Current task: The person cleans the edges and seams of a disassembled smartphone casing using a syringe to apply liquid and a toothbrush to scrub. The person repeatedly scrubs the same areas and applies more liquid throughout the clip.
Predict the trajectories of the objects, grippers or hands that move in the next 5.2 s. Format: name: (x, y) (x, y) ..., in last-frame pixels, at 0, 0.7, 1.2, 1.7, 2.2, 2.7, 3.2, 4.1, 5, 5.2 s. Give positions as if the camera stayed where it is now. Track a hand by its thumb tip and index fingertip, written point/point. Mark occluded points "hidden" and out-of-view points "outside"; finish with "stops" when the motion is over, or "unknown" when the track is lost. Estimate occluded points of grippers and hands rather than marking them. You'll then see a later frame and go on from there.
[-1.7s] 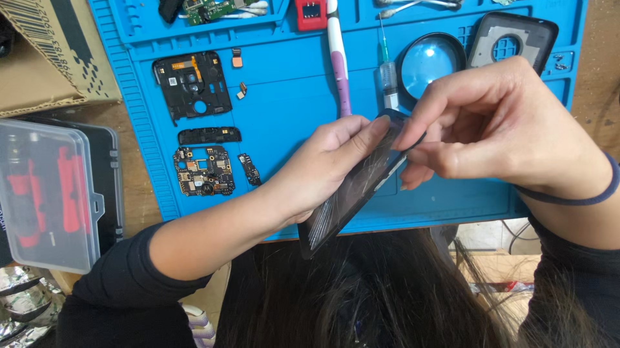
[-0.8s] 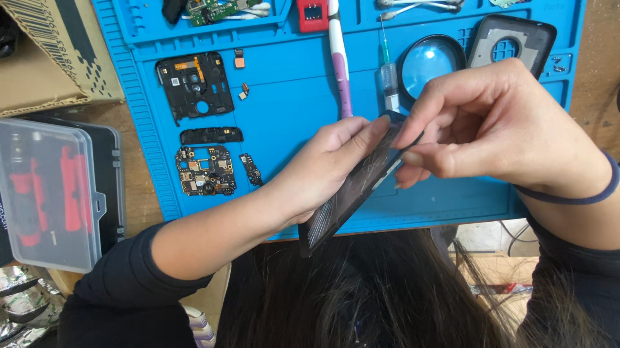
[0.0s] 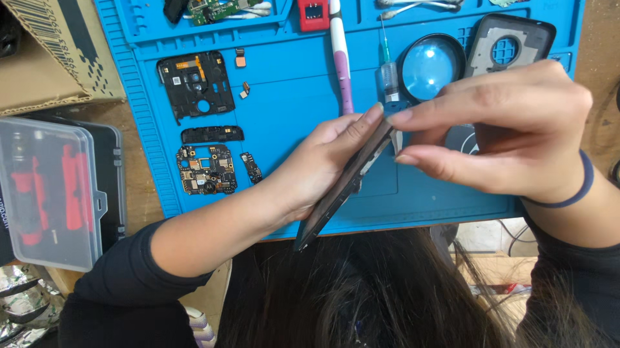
black smartphone body with screen: (347, 184) (358, 182) (356, 182) (354, 183) (349, 183) (288, 139) (295, 129) (314, 155) stops
clear syringe with green needle: (390, 91) (390, 91) (390, 91) (390, 91) (390, 91) (390, 91) (388, 99) (373, 203) (375, 204) (394, 195)
left hand: (377, 108)/(384, 139) (386, 120)/(395, 151) (390, 120)/(384, 152) (387, 119)/(385, 150) (383, 114)/(378, 152) (238, 64)/(307, 89) (253, 59)/(316, 83) (303, 82)/(348, 109) (307, 86)/(347, 121) (306, 85)/(347, 120)
right hand: (396, 157)/(403, 114) (438, 104)/(443, 94) (574, 4)/outside unknown

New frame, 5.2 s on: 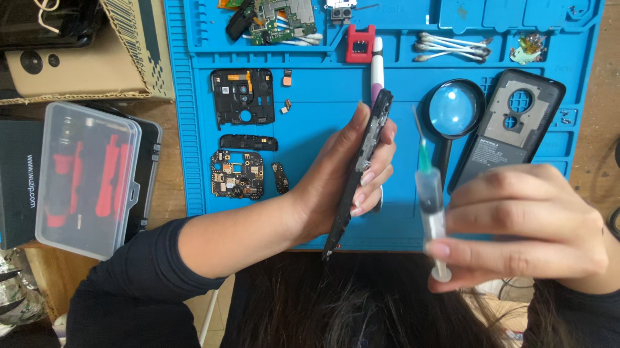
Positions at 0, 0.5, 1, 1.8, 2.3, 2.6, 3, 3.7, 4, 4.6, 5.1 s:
black smartphone body with screen: (358, 173) (351, 161) (353, 159) (352, 158) (351, 158) (348, 154) (337, 141) (335, 137) (337, 139) (342, 145) (360, 174)
clear syringe with green needle: (432, 213) (432, 169) (395, 210) (403, 220) (417, 140) stops
purple, white and green toothbrush: (377, 82) (377, 82) (377, 82) (377, 82) (377, 82) (377, 82) (377, 82) (382, 156) (392, 155) (505, 212) (510, 150)
left hand: (362, 109)/(391, 143) (347, 95)/(387, 132) (357, 94)/(392, 129) (355, 92)/(391, 129) (351, 91)/(388, 129) (347, 83)/(385, 125) (327, 67)/(376, 111) (322, 59)/(372, 108) (327, 66)/(376, 109) (334, 76)/(380, 117) (369, 109)/(399, 145)
right hand: (428, 277)/(429, 238) (421, 227)/(425, 199) (405, 260)/(398, 236) (418, 281)/(409, 247) (416, 202)/(418, 159) (394, 192)/(385, 170) (379, 176)/(385, 175) (370, 187)/(388, 188) (369, 186)/(378, 186) (480, 213)/(460, 200) (474, 141)/(447, 141)

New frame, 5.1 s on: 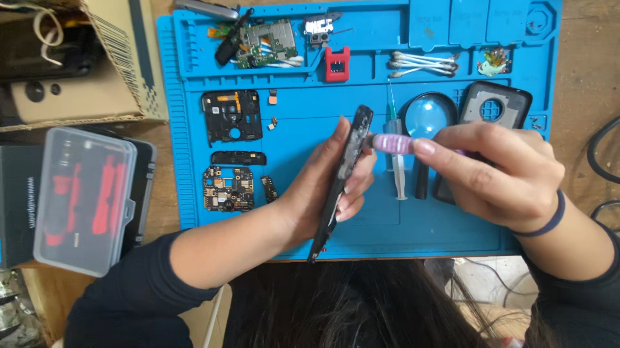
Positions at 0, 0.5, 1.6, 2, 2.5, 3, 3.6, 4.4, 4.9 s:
black smartphone body with screen: (341, 182) (347, 178) (353, 186) (359, 207) (364, 205) (365, 210) (342, 169) (343, 175) (337, 173)
purple, white and green toothbrush: (455, 153) (424, 163) (432, 182) (461, 157) (493, 147) (511, 143) (462, 122) (396, 193) (394, 197)
left hand: (345, 122)/(377, 153) (353, 130)/(361, 155) (372, 136)/(374, 154) (397, 157)/(409, 181) (407, 163)/(400, 183) (409, 168)/(399, 186) (344, 110)/(363, 140) (331, 129)/(364, 151) (339, 122)/(362, 156)
right hand: (443, 147)/(418, 148) (433, 191)/(403, 171) (448, 212)/(413, 187) (459, 182)/(441, 167) (458, 184)/(438, 177) (449, 192)/(436, 179) (454, 150)/(481, 120) (403, 225)/(390, 168) (413, 220)/(393, 193)

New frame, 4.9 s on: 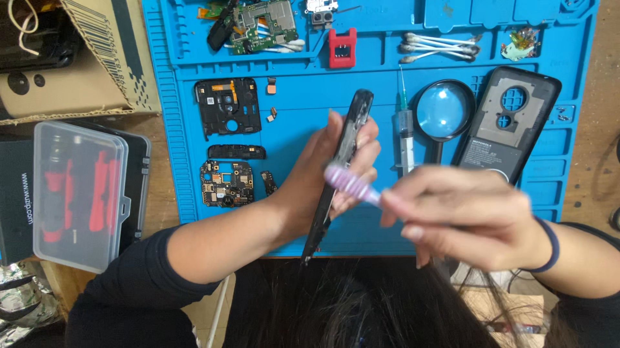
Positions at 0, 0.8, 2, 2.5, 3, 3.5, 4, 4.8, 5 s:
black smartphone body with screen: (337, 176) (346, 193) (353, 200) (350, 194) (351, 197) (347, 188) (342, 187) stops
purple, white and green toothbrush: (397, 208) (471, 164) (468, 185) (478, 165) (464, 182) (481, 158) (482, 104) (569, 91) (547, 101)
left hand: (339, 122)/(365, 155) (376, 131)/(370, 184) (372, 145)/(380, 166) (372, 144)/(375, 160) (370, 146)/(371, 164) (360, 135)/(367, 153) (351, 122)/(368, 151) (352, 114)/(364, 156) (351, 113)/(367, 154)
right hand: (418, 227)/(397, 198) (483, 178)/(428, 170) (491, 185)/(442, 179) (494, 182)/(445, 179) (497, 187)/(441, 183) (485, 179)/(470, 131) (495, 117)/(490, 96) (563, 112)/(558, 85) (583, 100)/(549, 85)

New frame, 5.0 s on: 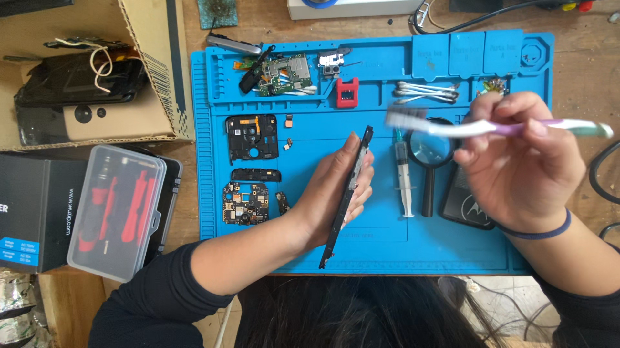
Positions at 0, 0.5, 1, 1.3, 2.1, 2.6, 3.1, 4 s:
black smartphone body with screen: (348, 196) (345, 200) (348, 198) (351, 200) (350, 201) (350, 205) (365, 225) (368, 222)
purple, white and green toothbrush: (504, 129) (458, 157) (453, 174) (466, 170) (486, 160) (484, 160) (477, 148) (481, 145)
left hand: (356, 138)/(369, 172) (353, 147)/(365, 182) (355, 150)/(366, 179) (358, 151)/(366, 180) (358, 151)/(366, 180) (360, 157)/(370, 182) (395, 175)/(400, 210) (406, 171)/(420, 200)
right hand: (530, 128)/(503, 117) (479, 142)/(486, 153) (480, 162)/(482, 158) (488, 162)/(493, 159) (517, 148)/(519, 152) (514, 143)/(519, 148) (520, 127)/(508, 81) (528, 118)/(521, 64)

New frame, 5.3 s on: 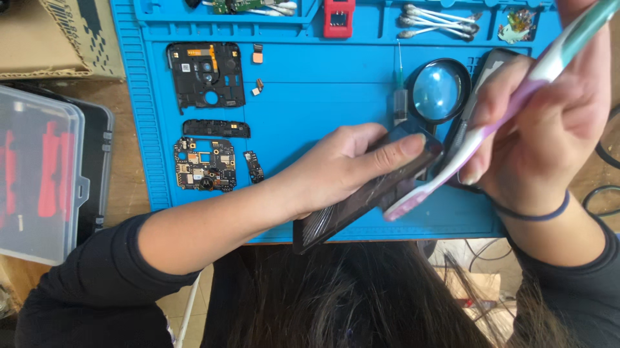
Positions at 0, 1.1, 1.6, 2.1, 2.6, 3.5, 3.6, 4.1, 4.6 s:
black smartphone body with screen: (368, 191) (367, 191) (365, 193) (366, 186) (365, 186) (358, 183) (357, 184) (352, 180) (347, 186)
purple, white and green toothbrush: (512, 106) (497, 105) (490, 104) (475, 135) (465, 145) (462, 154) (454, 157) (447, 158) (432, 146)
left hand: (413, 139)/(396, 167) (413, 133)/(402, 163) (407, 132)/(389, 165) (407, 129)/(379, 162) (408, 128)/(384, 162) (400, 115)/(403, 159) (401, 115)/(401, 161) (394, 109)/(369, 164) (400, 114)/(387, 169)
right hand: (577, 82)/outside (556, 82)/(545, 17) (540, 77)/(529, 28) (478, 135)/(516, 90) (492, 120)/(508, 85) (496, 138)/(515, 87) (479, 154)/(494, 99) (472, 147)/(486, 104) (475, 139)/(496, 103)

